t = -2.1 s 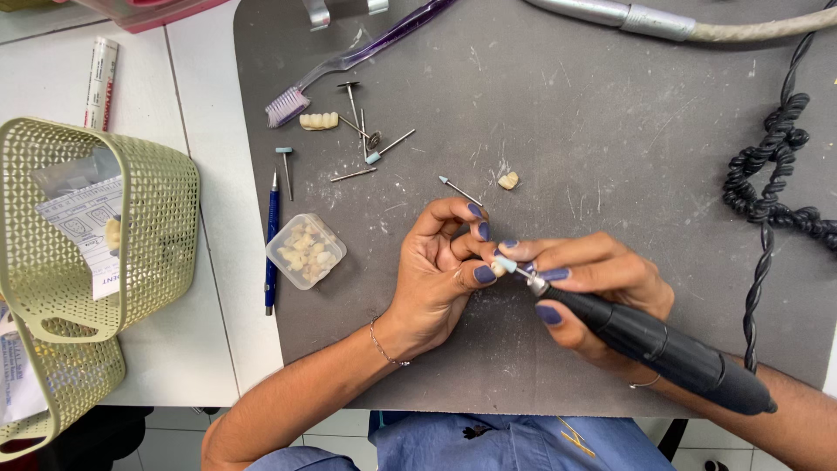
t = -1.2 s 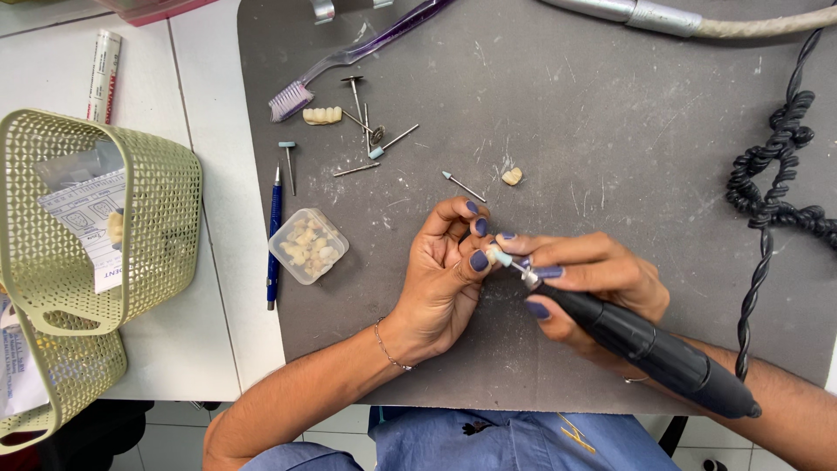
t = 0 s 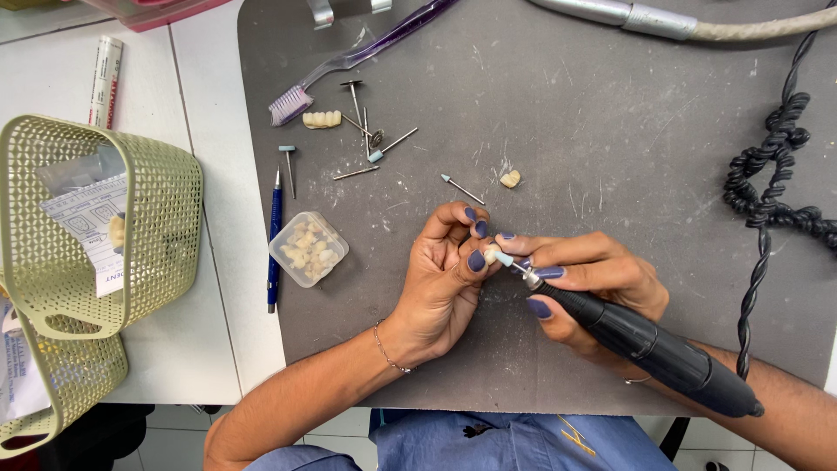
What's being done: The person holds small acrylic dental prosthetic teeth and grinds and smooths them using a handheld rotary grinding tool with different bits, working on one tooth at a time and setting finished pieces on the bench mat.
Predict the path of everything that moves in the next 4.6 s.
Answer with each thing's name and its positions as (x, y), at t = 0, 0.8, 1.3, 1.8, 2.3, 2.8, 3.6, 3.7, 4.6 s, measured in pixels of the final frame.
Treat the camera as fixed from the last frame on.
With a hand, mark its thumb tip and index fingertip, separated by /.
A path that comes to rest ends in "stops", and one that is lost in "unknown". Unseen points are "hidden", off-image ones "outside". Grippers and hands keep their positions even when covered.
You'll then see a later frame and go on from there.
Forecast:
small ivory prosthetic tooth: (492, 254) (494, 257) (494, 259) (487, 244) (484, 262) stops
left hand: (481, 257)/(472, 220) (488, 261)/(470, 219) (491, 269)/(475, 215) (481, 254)/(461, 214) (480, 270)/(465, 202) (480, 276)/(474, 208) (480, 272)/(474, 217) (480, 265)/(473, 216) (472, 265)/(473, 216)
right hand: (536, 304)/(559, 277) (549, 309)/(580, 276) (534, 320)/(565, 289) (538, 311)/(563, 275) (535, 323)/(562, 287) (529, 320)/(550, 286) (535, 317)/(557, 286) (532, 319)/(558, 286) (524, 317)/(550, 288)

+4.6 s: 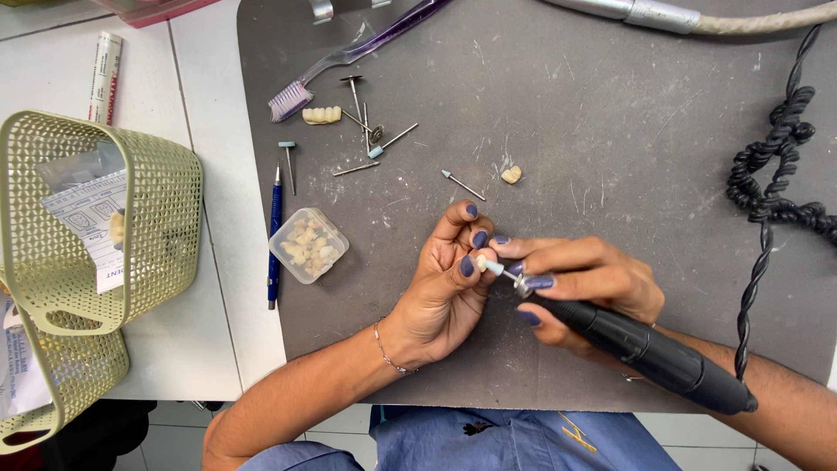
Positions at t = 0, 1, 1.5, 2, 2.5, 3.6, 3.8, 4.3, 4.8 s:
black handheld rotary grinding tool: (628, 339) (669, 274) (598, 350) (462, 249) (503, 285) (605, 204) (589, 205) (509, 202) (543, 197)
small ivory prosthetic tooth: (481, 263) (498, 221) (499, 220) (499, 220) (499, 220) (501, 221) hidden hidden hidden
left hand: (472, 262)/(474, 212) (493, 233)/(504, 206) (513, 327)/(540, 291) (360, 254)/(384, 214) (448, 300)/(460, 264) (494, 237)/(499, 209) (490, 239)/(491, 222) (449, 232)/(458, 217) (448, 225)/(457, 210)
right hand: (525, 313)/(551, 285) (579, 219)/(599, 207) (494, 361)/(511, 312) (505, 293)/(498, 256) (497, 294)/(536, 267) (544, 229)/(566, 215) (537, 230)/(560, 213) (491, 237)/(510, 215) (516, 231)/(544, 200)

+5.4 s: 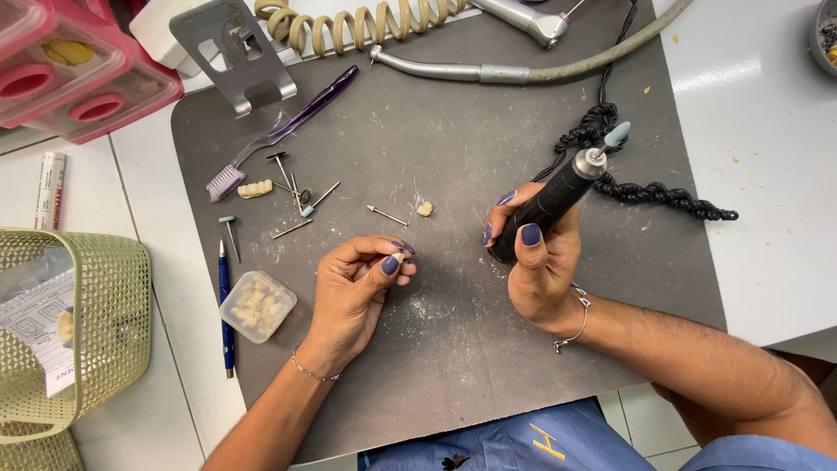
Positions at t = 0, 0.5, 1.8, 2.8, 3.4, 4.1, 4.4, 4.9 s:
black handheld rotary grinding tool: (552, 203) (544, 225) (656, 144) (605, 168) (597, 182) (596, 282) (592, 293) (584, 301)
small ivory prosthetic tooth: (399, 258) (410, 266) (415, 248) (422, 254) (422, 257) (426, 262) (428, 263) (428, 269)
left hand: (391, 261)/(396, 251) (398, 258)/(411, 257) (404, 247)/(415, 241) (408, 260)/(420, 242) (411, 256)/(422, 249) (413, 259)/(417, 244) (414, 261)/(416, 247) (414, 266)/(421, 248)
right hand: (522, 234)/(515, 204) (522, 251)/(528, 202) (626, 115)/(641, 91) (597, 160)/(566, 136) (560, 173)/(556, 161) (535, 276)/(537, 244) (523, 290)/(530, 260) (521, 307)/(522, 279)

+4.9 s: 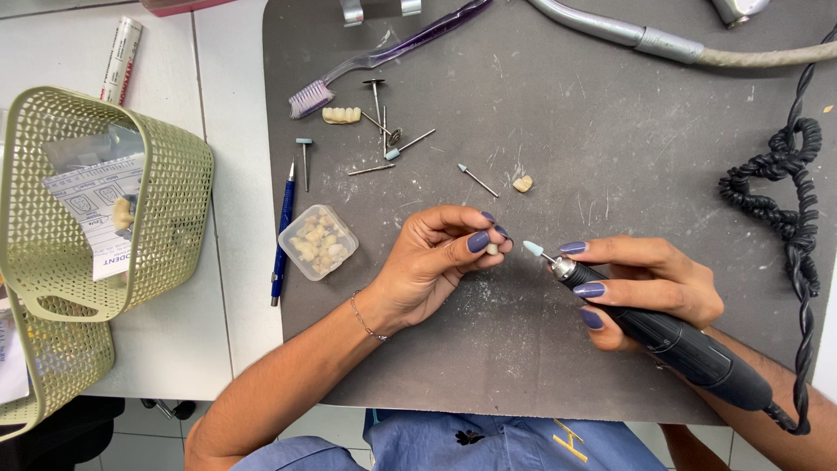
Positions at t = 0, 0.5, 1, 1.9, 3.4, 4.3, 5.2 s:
black handheld rotary grinding tool: (658, 330) (662, 331) (665, 330) (664, 325) (663, 327) (661, 323) (661, 347)
right hand: (580, 315)/(592, 287) (581, 301)/(599, 277) (579, 302)/(598, 279) (582, 288)/(602, 269) (584, 288)/(599, 270) (582, 286)/(594, 270) (571, 325)/(596, 303)

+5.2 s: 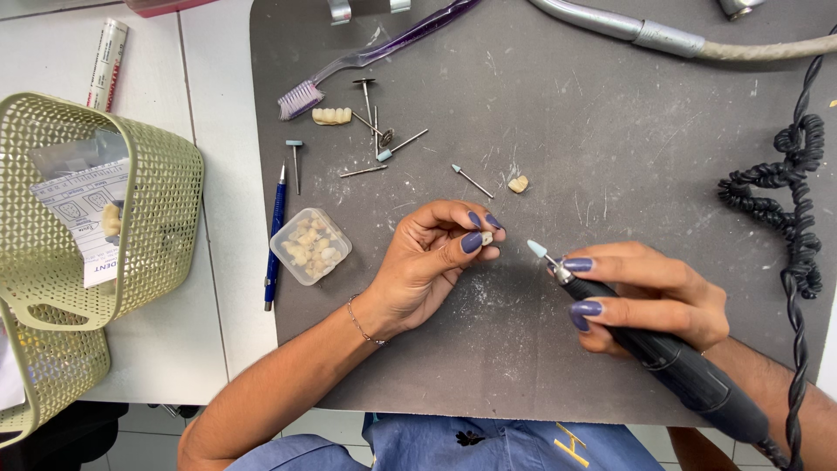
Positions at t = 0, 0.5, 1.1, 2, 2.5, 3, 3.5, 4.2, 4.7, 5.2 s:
black handheld rotary grinding tool: (660, 351) (649, 371) (668, 379) (689, 306) (679, 291) (673, 289) stops
small ivory prosthetic tooth: (487, 238) (481, 239) (492, 249) (515, 295) (514, 296) (515, 291) (513, 288) stops
left hand: (471, 242)/(474, 225) (465, 234)/(470, 214) (480, 255)/(479, 221) (505, 300)/(500, 262) (508, 303)/(501, 262) (506, 301)/(496, 265) (507, 298)/(495, 268) (506, 298)/(494, 268) (504, 295)/(491, 265) (503, 296)/(488, 265)
right hand: (570, 327)/(594, 306) (567, 348)/(578, 329) (573, 354)/(599, 338) (592, 311)/(605, 282) (586, 306)/(591, 284) (589, 313)/(586, 281) (590, 309)/(583, 279) (588, 311)/(582, 281) (590, 301)/(587, 279) (591, 301)/(587, 278)

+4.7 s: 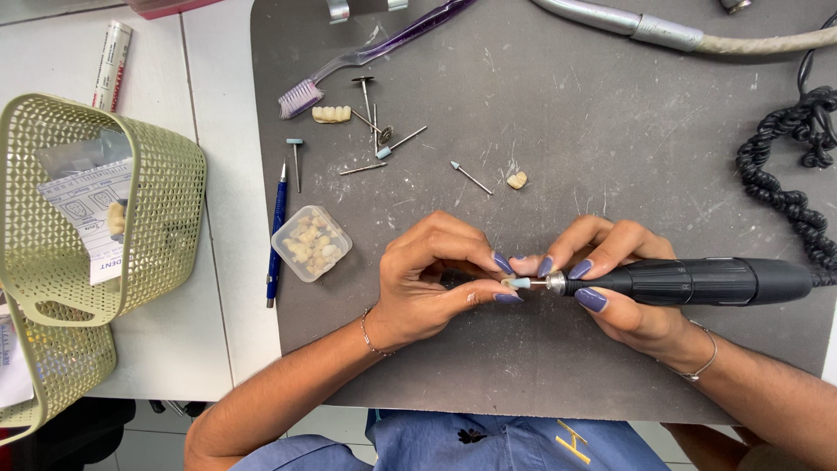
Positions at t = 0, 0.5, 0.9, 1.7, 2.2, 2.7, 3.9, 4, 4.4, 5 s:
black handheld rotary grinding tool: (672, 281) (672, 281) (673, 281) (672, 282) (672, 283) (673, 284) (670, 285) (668, 282) (676, 278) (729, 262)
small ivory prosthetic tooth: (509, 283) (508, 283) (507, 281) (507, 282) (507, 283) (507, 284) (506, 288) (506, 287) (500, 272) (485, 251)
left hand: (504, 291)/(491, 261) (503, 291)/(487, 261) (502, 292)/(486, 261) (499, 292)/(486, 261) (502, 292)/(486, 261) (501, 291)/(486, 261) (500, 292)/(485, 262) (500, 292)/(485, 261) (491, 279)/(482, 261) (476, 256)/(471, 233)
right hand: (590, 297)/(587, 275) (591, 296)/(587, 274) (590, 296)/(586, 276) (589, 297)/(586, 277) (587, 299)/(584, 277) (588, 300)/(584, 280) (584, 304)/(583, 281) (589, 297)/(585, 275) (600, 292)/(598, 268) (663, 272)/(664, 255)

